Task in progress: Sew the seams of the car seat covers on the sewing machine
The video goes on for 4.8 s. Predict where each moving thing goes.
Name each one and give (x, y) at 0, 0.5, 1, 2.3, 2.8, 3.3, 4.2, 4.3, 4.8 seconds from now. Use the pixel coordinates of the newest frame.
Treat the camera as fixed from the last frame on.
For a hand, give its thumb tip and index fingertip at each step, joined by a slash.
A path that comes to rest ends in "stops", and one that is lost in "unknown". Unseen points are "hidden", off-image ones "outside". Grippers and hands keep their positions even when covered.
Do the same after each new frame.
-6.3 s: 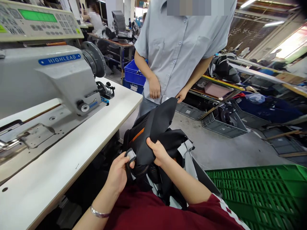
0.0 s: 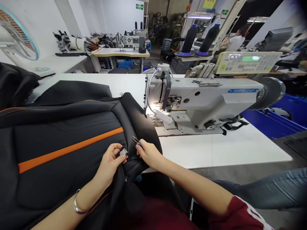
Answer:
black car seat cover with orange stripe: (72, 152) (74, 150) (75, 149) (85, 147) (87, 145) (90, 144) (91, 144) (89, 145) (81, 147)
blue thread snips: (138, 142) (139, 144) (133, 154) hidden (141, 169) (140, 169) (141, 167) (142, 166) (136, 160)
left hand: (127, 154)/(121, 148) (120, 159)/(119, 148) (123, 158)/(121, 150) (124, 157)/(121, 164) (123, 160)/(123, 166) (124, 159)/(124, 167) (125, 159)/(122, 165) (125, 157)/(120, 163) (122, 161)/(118, 156)
right hand: (136, 146)/(139, 150) (135, 148)/(134, 149) (134, 156)/(131, 158) unknown

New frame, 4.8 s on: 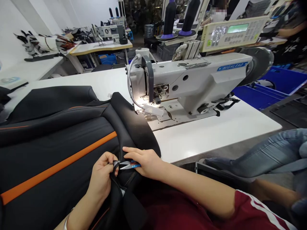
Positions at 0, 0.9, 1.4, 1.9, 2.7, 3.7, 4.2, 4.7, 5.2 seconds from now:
black car seat cover with orange stripe: (62, 166) (59, 170) (57, 171) (59, 169) (64, 167) (67, 165) (66, 166) (65, 166) (70, 166)
blue thread snips: (130, 165) (126, 155) (123, 157) (135, 163) (138, 157) (129, 163) (128, 164) (129, 164) (178, 129)
left hand: (116, 169)/(110, 164) (114, 170)/(109, 165) (113, 170)/(105, 168) (125, 166)/(122, 160) (125, 165)/(119, 169) (124, 162)/(120, 169) (124, 163)/(119, 170) (121, 161)/(122, 167) (129, 183)/(133, 185)
right hand: (133, 164)/(125, 159) (123, 167)/(128, 159) (109, 168)/(118, 163) (126, 163)/(134, 163) (129, 160)/(137, 159) (133, 164)/(139, 167) (138, 165)/(138, 169) (135, 164)/(139, 167) (174, 131)/(174, 129)

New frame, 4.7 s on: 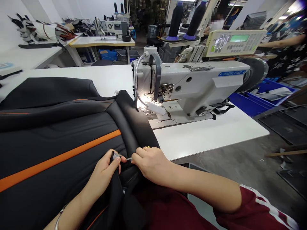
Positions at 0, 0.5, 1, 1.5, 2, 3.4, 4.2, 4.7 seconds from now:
black car seat cover with orange stripe: (65, 157) (71, 157) (78, 159) (87, 158) (91, 157) (77, 163) (80, 162) (74, 162)
blue thread snips: (130, 159) (178, 129) (188, 130) (188, 130) (188, 130) (167, 184) (159, 184) (179, 133)
left hand: (122, 156)/(122, 162) (129, 178)/(134, 179) (136, 194)/(139, 196) (146, 192)/(145, 181) (148, 181)/(143, 178) (157, 187)/(156, 185) (156, 186)/(156, 184) (155, 189)/(156, 189)
right hand: (135, 160)/(139, 163) (175, 131)/(175, 128) (137, 192)/(143, 198) (160, 194)/(159, 194) (157, 184)/(152, 177) (160, 187)/(163, 187) (160, 180)/(165, 192) (174, 133)/(175, 127)

